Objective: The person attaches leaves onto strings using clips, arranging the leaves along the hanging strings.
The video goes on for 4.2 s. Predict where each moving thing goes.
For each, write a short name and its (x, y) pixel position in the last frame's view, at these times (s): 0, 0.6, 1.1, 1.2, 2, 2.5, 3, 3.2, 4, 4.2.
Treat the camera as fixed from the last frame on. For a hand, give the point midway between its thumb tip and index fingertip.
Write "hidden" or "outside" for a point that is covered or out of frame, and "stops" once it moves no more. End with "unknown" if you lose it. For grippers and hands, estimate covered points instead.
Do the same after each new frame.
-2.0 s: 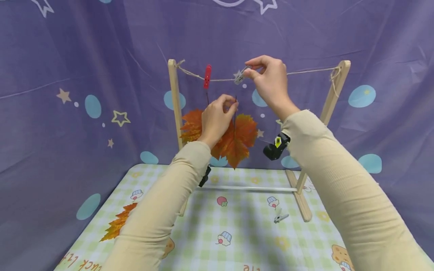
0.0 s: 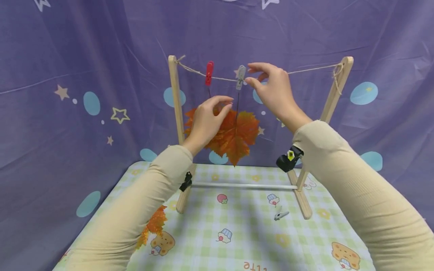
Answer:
left hand: (228, 103) (212, 137) (188, 158) (184, 161) (174, 178) (159, 182) (150, 186) (146, 188) (144, 196) (144, 196)
right hand: (242, 71) (261, 97) (278, 126) (280, 132) (280, 166) (279, 182) (280, 194) (279, 198) (277, 210) (275, 211)

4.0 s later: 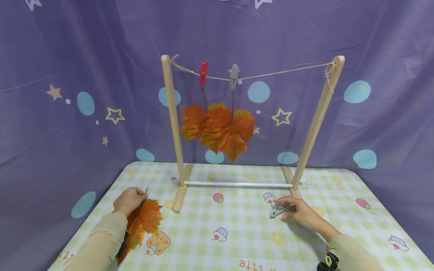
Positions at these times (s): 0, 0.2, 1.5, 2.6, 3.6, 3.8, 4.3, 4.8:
orange maple leaf: (141, 222) (142, 221) (142, 217) (159, 209) (181, 208) (186, 207) (201, 205) (217, 199)
left hand: (140, 197) (140, 197) (141, 183) (160, 169) (178, 172) (183, 172) (201, 169) (219, 165)

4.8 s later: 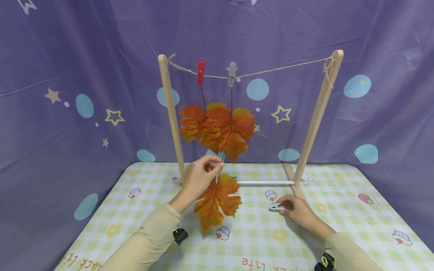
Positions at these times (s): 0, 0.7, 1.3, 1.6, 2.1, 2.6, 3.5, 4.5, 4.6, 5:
orange maple leaf: (216, 199) (240, 191) (251, 170) (256, 161) (260, 151) (265, 141) (267, 136) (264, 134) stops
gray plastic clothespin: (277, 208) (277, 207) (277, 207) (276, 209) (282, 196) (294, 178) (302, 136) (294, 91) (292, 89) (284, 76)
left hand: (219, 164) (243, 158) (253, 137) (258, 126) (264, 116) (269, 106) (270, 101) (265, 99) stops
right hand: (273, 207) (273, 207) (273, 207) (272, 207) (278, 192) (292, 176) (301, 133) (293, 90) (291, 87) (283, 73)

